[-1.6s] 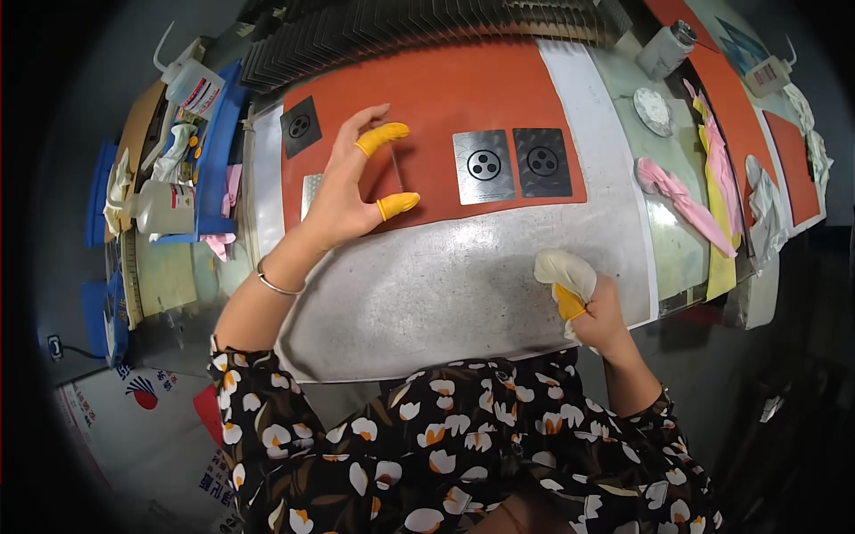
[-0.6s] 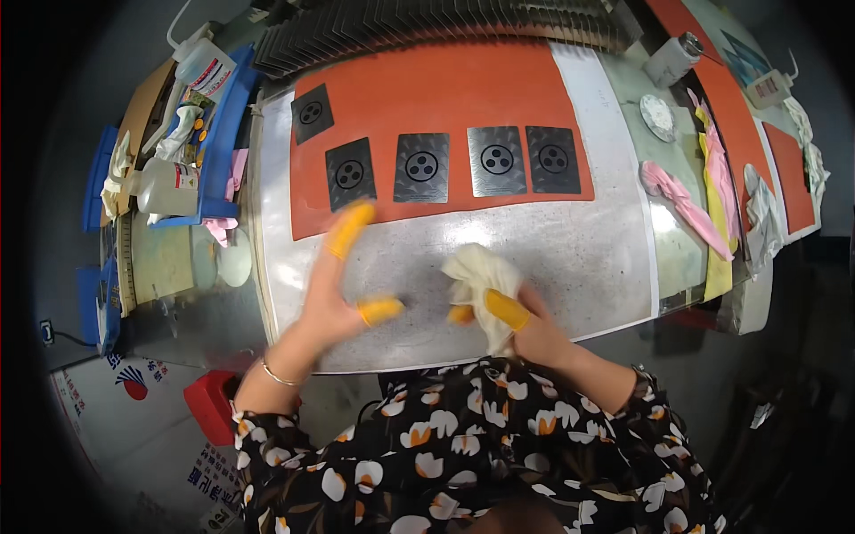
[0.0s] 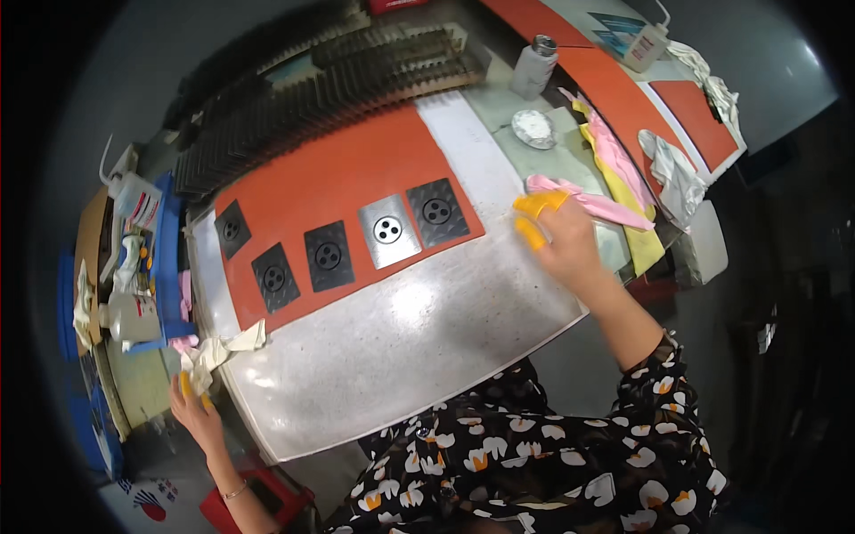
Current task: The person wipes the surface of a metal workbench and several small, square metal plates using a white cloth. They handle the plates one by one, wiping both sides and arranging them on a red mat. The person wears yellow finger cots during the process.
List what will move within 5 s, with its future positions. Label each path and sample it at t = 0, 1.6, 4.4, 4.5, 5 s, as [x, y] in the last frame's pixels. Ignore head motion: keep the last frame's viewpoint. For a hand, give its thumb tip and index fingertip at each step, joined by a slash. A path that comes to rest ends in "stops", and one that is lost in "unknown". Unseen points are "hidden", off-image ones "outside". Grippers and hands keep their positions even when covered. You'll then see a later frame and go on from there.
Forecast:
pink cloth: [594, 204] [577, 263] hidden [617, 254] [617, 246]
translucent squeeze bottle: [132, 316] [132, 316] [470, 107] [471, 110] [479, 105]
left hand: [196, 397]/[179, 376] [350, 302]/[336, 273] [446, 136]/[446, 88] [449, 140]/[448, 91] [459, 133]/[455, 87]
right hand: [520, 226]/[518, 202] [562, 205]/[558, 192] [568, 184]/[570, 178] [567, 184]/[569, 176] [571, 177]/[574, 169]

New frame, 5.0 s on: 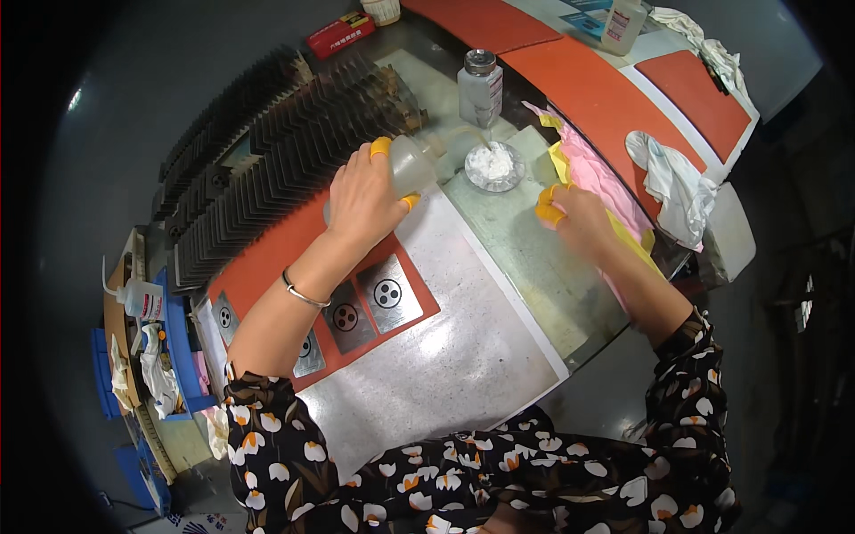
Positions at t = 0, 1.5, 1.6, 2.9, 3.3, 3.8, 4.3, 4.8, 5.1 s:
pink cloth: [609, 280] [572, 343] [549, 355] [518, 376] [512, 377] [493, 386] [496, 389] [498, 389] [492, 354]
translucent squeeze bottle: [406, 166] [143, 390] [147, 389] [161, 400] stops
square metal plate: [345, 318] [345, 318] [345, 318] [344, 357] stops
left hand: [402, 194]/[383, 145] [153, 375]/[144, 377] [156, 382]/[147, 387] [361, 379]/[327, 318] [321, 395]/[280, 364] [290, 403]/[259, 387] stops
right hand: [545, 210]/[548, 199] [546, 299]/[544, 288] [523, 311]/[521, 300] [434, 338]/[437, 319] [429, 327]/[426, 318] [415, 339]/[411, 334] [401, 340]/[404, 333] [421, 341]/[418, 331] [403, 322]/[399, 314]

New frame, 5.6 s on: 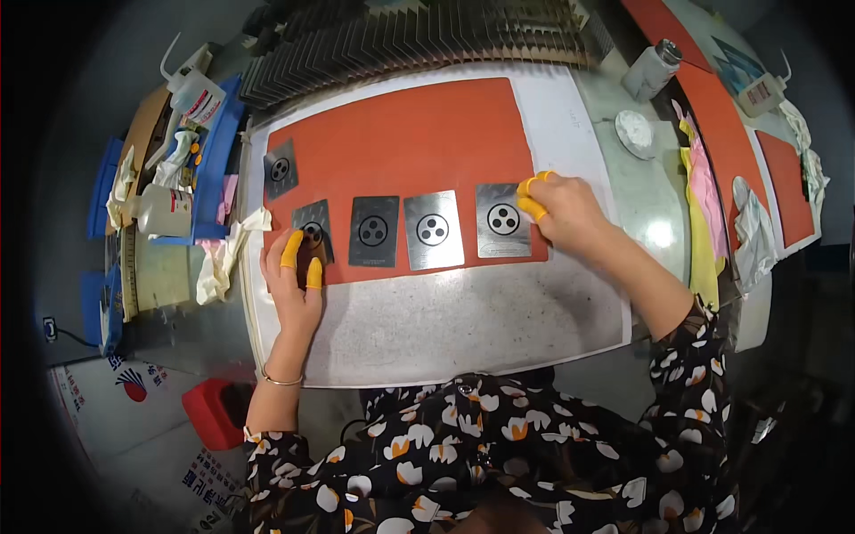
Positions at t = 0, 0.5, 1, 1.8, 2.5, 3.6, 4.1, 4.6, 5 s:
pink cloth: [561, 251] [576, 245] [574, 250] [571, 259] [645, 224] [626, 234] [640, 239] [624, 259] [666, 269]
left hand: [312, 262]/[299, 235] [304, 259]/[294, 233] [304, 262]/[292, 235] [308, 260]/[296, 234] [306, 261]/[295, 235] [303, 261]/[292, 237] [305, 259]/[295, 233] [307, 259]/[295, 234] [456, 277]/[444, 198]
right hand: [513, 203]/[514, 198] [497, 191]/[497, 188] [497, 192]/[497, 195] [495, 205]/[496, 203] [541, 191]/[545, 179] [518, 200]/[519, 194] [540, 216]/[547, 215] [532, 241]/[531, 237] [645, 190]/[647, 180]

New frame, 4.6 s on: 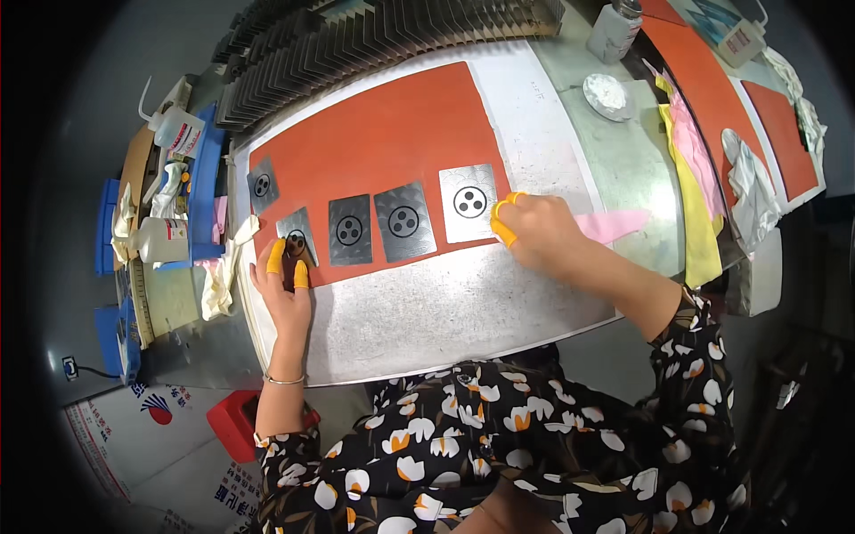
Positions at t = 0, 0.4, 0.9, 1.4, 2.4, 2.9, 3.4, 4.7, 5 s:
pink cloth: [608, 226] [650, 230] [681, 124] [689, 56] [627, 152] [613, 231] [617, 227] [624, 218] [565, 204]
square metal plate: [470, 203] [470, 203] [470, 199] [472, 190] stops
left hand: [297, 263]/[282, 241] [434, 262]/[409, 186] [461, 243]/[456, 175] [465, 233]/[458, 167] [398, 258]/[377, 202] [391, 281]/[373, 240] stops
right hand: [508, 217]/[507, 213] [614, 148]/[616, 137] outside [656, 3]/outside [601, 150]/[609, 139] [502, 192]/[505, 185] [506, 186]/[508, 182] [486, 201]/[491, 201] [478, 156]/[481, 153]

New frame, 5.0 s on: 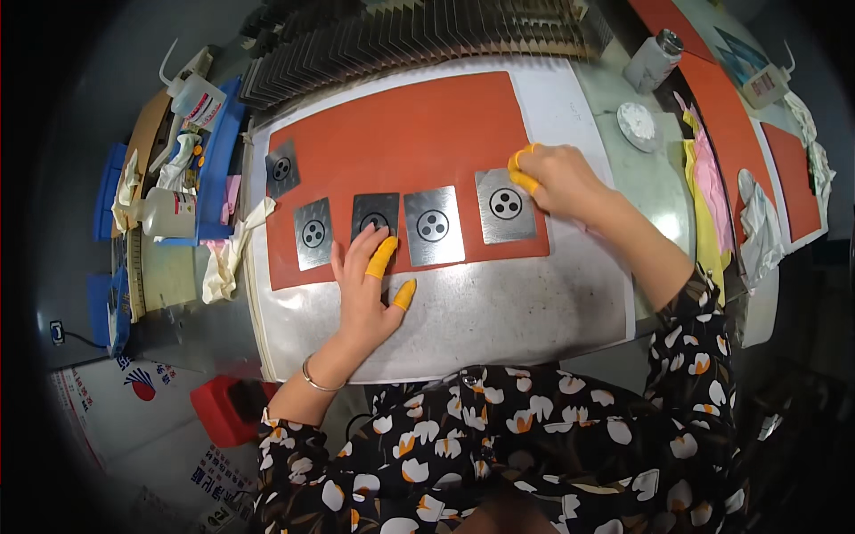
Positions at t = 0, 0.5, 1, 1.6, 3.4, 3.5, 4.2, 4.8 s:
pink cloth: [590, 230] [625, 243] [632, 253] hidden hidden hidden hidden hidden
square metal plate: [374, 222] [374, 222] [374, 222] [374, 222] [364, 207] stops
left hand: [405, 283]/[394, 240] [412, 281]/[401, 238] [406, 281]/[396, 241] [419, 268]/[408, 215] [367, 240]/[364, 179] [366, 239]/[363, 177] [268, 247]/[263, 225] [267, 246]/[264, 225]
right hand: [512, 172]/[515, 169] [517, 226]/[518, 222] [534, 259]/[537, 254] [497, 182]/[500, 179] [476, 229]/[475, 227] [477, 229]/[476, 228] [463, 238]/[460, 230] [446, 248]/[447, 239]

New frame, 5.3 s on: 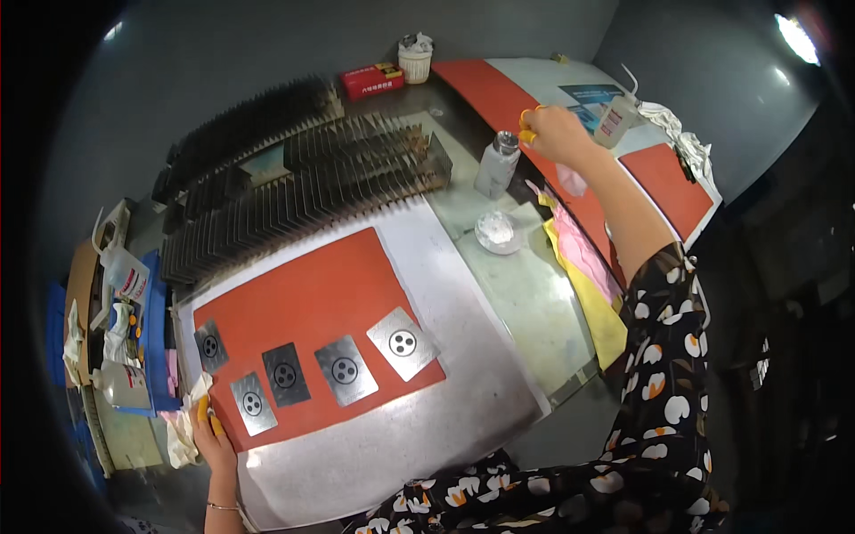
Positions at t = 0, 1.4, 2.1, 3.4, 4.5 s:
pink cloth: [570, 178] [563, 260] [423, 392] [440, 375] [443, 349]
square metal plate: [402, 343] [401, 355] [379, 368] stops
left hand: [210, 417]/[205, 398] [419, 382]/[399, 322] [253, 420]/[224, 384] [245, 414]/[224, 392] [238, 409]/[219, 389]
right hand: [527, 134]/[529, 128] [539, 217]/[541, 208] [346, 343]/[344, 337] [355, 359]/[354, 353] [372, 394]/[374, 388]

